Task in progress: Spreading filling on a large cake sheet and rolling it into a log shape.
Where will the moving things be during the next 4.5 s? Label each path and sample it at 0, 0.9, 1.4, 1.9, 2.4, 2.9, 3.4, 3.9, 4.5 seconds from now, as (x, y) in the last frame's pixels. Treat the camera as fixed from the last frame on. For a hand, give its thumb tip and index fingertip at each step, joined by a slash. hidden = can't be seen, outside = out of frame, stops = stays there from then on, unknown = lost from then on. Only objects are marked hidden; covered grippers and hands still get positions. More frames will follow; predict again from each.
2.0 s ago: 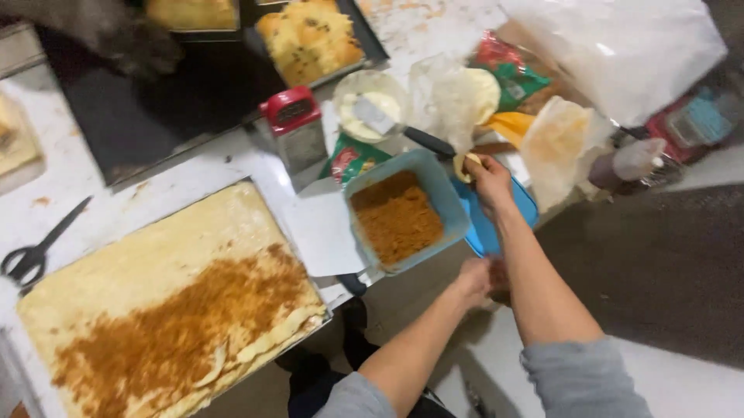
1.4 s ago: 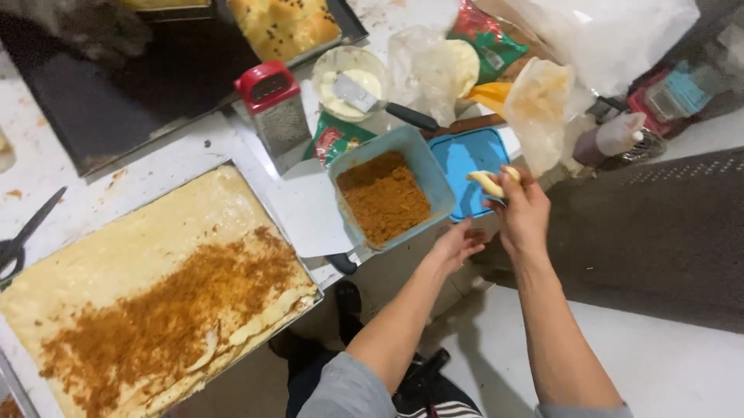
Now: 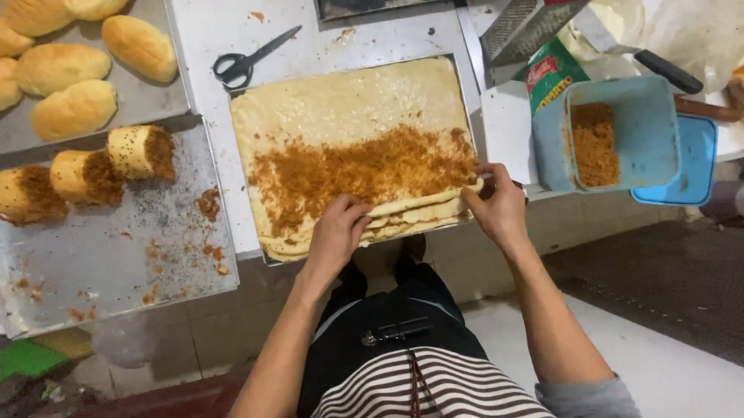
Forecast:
long thin cake strip: (416, 201) (396, 203) (379, 208) (387, 205) (378, 207) (368, 209) (369, 211) (364, 214) (391, 207)
left hand: (370, 217)/(373, 211) (371, 210)/(366, 207) (333, 221)/(330, 223) (321, 223)/(328, 215) (294, 225)/(298, 223) (281, 231)/(283, 229) (294, 263)/(281, 235) (295, 269)/(275, 244) (343, 226)/(344, 211)
right hand: (466, 195)/(477, 175) (429, 203)/(424, 194) (427, 203)/(428, 198) (451, 193)/(446, 184) (459, 194)/(458, 189) (456, 195)/(451, 192) (439, 230)/(448, 196) (441, 232)/(445, 198) (443, 199)/(442, 188)

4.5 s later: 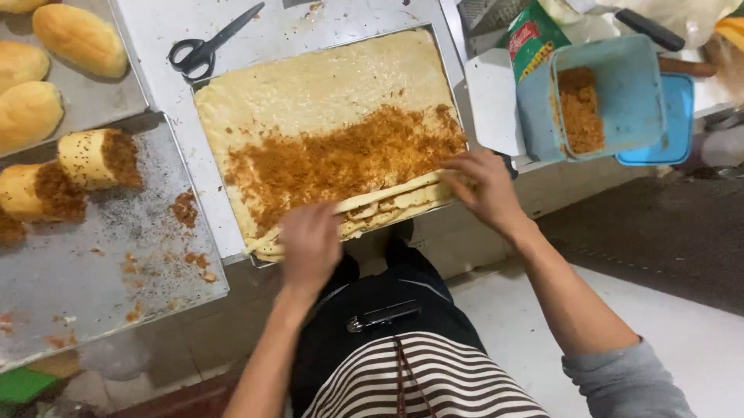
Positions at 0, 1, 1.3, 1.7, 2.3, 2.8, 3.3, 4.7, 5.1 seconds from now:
long thin cake strip: (386, 193) (354, 199) (336, 206) (317, 202) (274, 231) (369, 198) (394, 190) (367, 201) (333, 215)
left hand: (338, 218)/(338, 202) (327, 216)/(325, 186) (272, 238)/(270, 229) (299, 218)/(297, 205) (231, 254)/(227, 237) (273, 253)/(258, 238) (392, 204)/(394, 186) (467, 196)/(459, 174) (240, 256)/(242, 237)
right hand: (439, 179)/(437, 167) (395, 190)/(375, 166) (343, 210)/(345, 199) (324, 202)/(320, 185) (276, 221)/(257, 215) (320, 225)/(306, 213) (454, 184)/(452, 170) (476, 180)/(470, 174) (356, 226)/(340, 220)

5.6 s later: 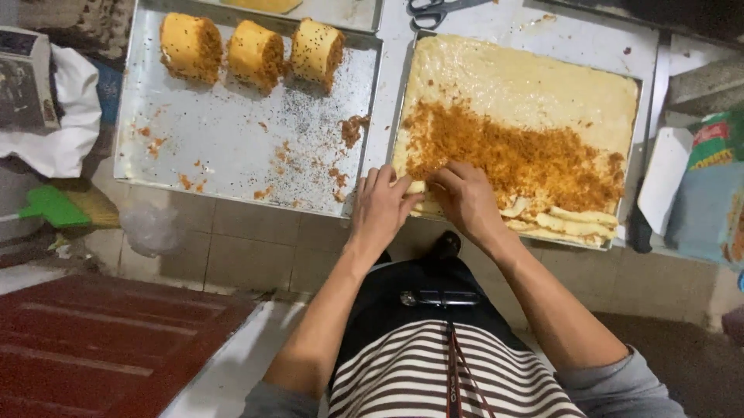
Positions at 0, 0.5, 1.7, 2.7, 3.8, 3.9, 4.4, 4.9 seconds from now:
left hand: (422, 195)/(409, 187) (394, 191)/(401, 184) (498, 243)/(505, 208) (525, 233)/(534, 216) (606, 244)/(613, 225) (599, 243)/(612, 223) (594, 236)/(606, 220) (529, 241)/(537, 207)
right hand: (433, 185)/(429, 184) (422, 186)/(416, 187) (564, 251)/(587, 217) (571, 236)/(579, 223) (622, 244)/(607, 245) (626, 243)/(609, 242) (612, 244)/(644, 209) (602, 231)/(602, 218)

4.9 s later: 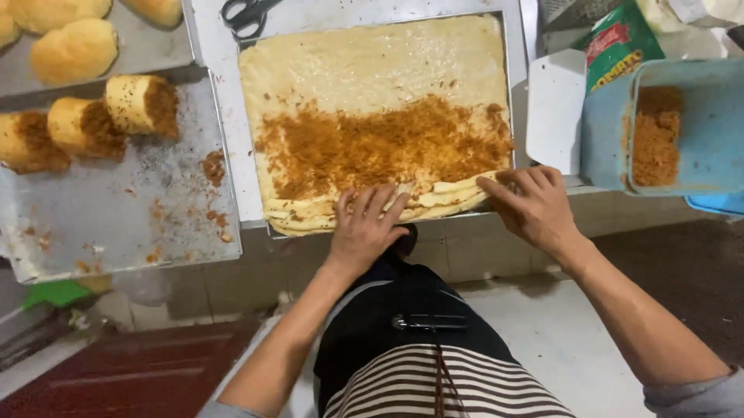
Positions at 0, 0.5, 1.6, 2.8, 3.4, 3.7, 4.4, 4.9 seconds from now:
large cake sheet with filling: (378, 125) (375, 126) (378, 119) (375, 110) (374, 106) (374, 104) (374, 98) (371, 77)
left hand: (411, 229)/(405, 195) (429, 218)/(426, 188) (411, 193)/(408, 180) (341, 188)/(334, 179) (320, 189)/(311, 172) (334, 206)/(333, 190) (332, 185)/(327, 171) (336, 171)/(346, 149)
right hand: (487, 196)/(479, 184) (490, 191)/(485, 181) (417, 205)/(425, 177) (373, 187)/(365, 172) (360, 173)/(355, 171) (361, 169)/(361, 173) (434, 176)/(432, 165) (413, 166)/(398, 156)

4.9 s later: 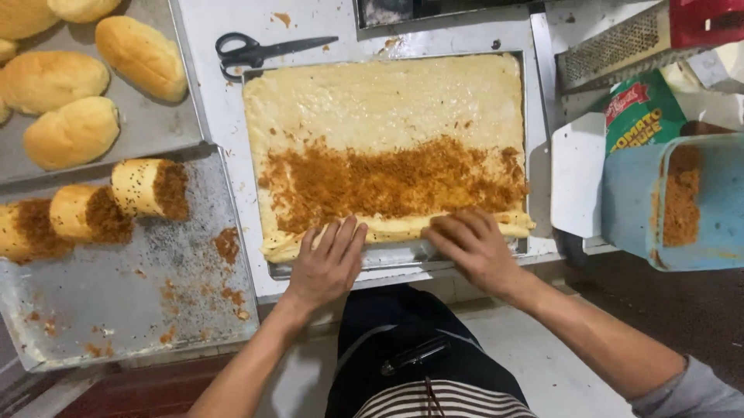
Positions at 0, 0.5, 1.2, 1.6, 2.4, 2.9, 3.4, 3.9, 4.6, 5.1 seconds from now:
large cake sheet with filling: (389, 153) (386, 143) (391, 143) (386, 144) (392, 146) (387, 137) (383, 128) (386, 126) (385, 122) (391, 211)
left hand: (356, 250)/(365, 227) (364, 221)/(351, 211) (375, 235)/(374, 209) (373, 249)/(379, 204) (318, 218)/(336, 203) (334, 226)/(343, 193) (357, 204)/(360, 181) (362, 204)/(347, 178) (336, 195)/(329, 153) (351, 275)/(341, 244)
right hand: (437, 244)/(420, 233) (421, 219)/(413, 197) (423, 227)/(414, 200) (451, 225)/(451, 200) (430, 227)/(414, 201) (424, 210)/(404, 190) (401, 204)/(392, 173) (447, 202)/(442, 179) (446, 184)/(441, 144) (454, 265)/(452, 232)

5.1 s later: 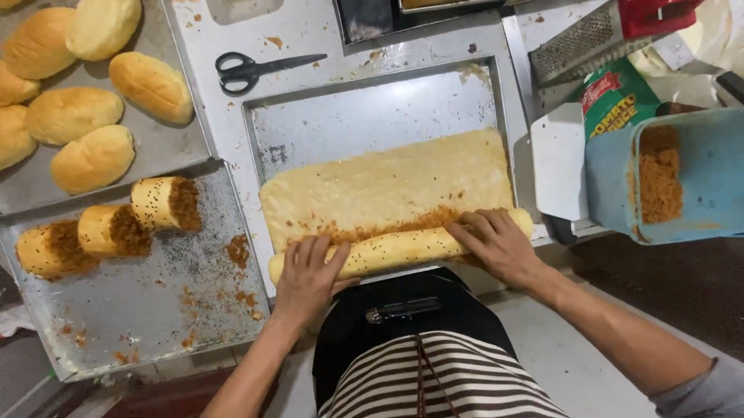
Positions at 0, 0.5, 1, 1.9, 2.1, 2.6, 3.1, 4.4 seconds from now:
large cake sheet with filling: (389, 209) (389, 198) (380, 175) (377, 176) (378, 174) (376, 158) (378, 153) (368, 127)
metal baking tray: (381, 172) (381, 172) (375, 146) stops
left hand: (356, 271)/(345, 242) (357, 257)/(347, 226) (343, 231)/(329, 194) (335, 221)/(326, 185) (341, 208)/(328, 180) (325, 201)/(318, 152) (349, 196)/(322, 141) (344, 174)/(339, 104)
right hand: (452, 255)/(447, 224) (445, 238)/(436, 216) (439, 201)/(435, 174) (426, 205)/(431, 174) (424, 193)/(421, 166) (417, 169)/(420, 134) (405, 173)/(409, 126) (343, 113)/(356, 100)

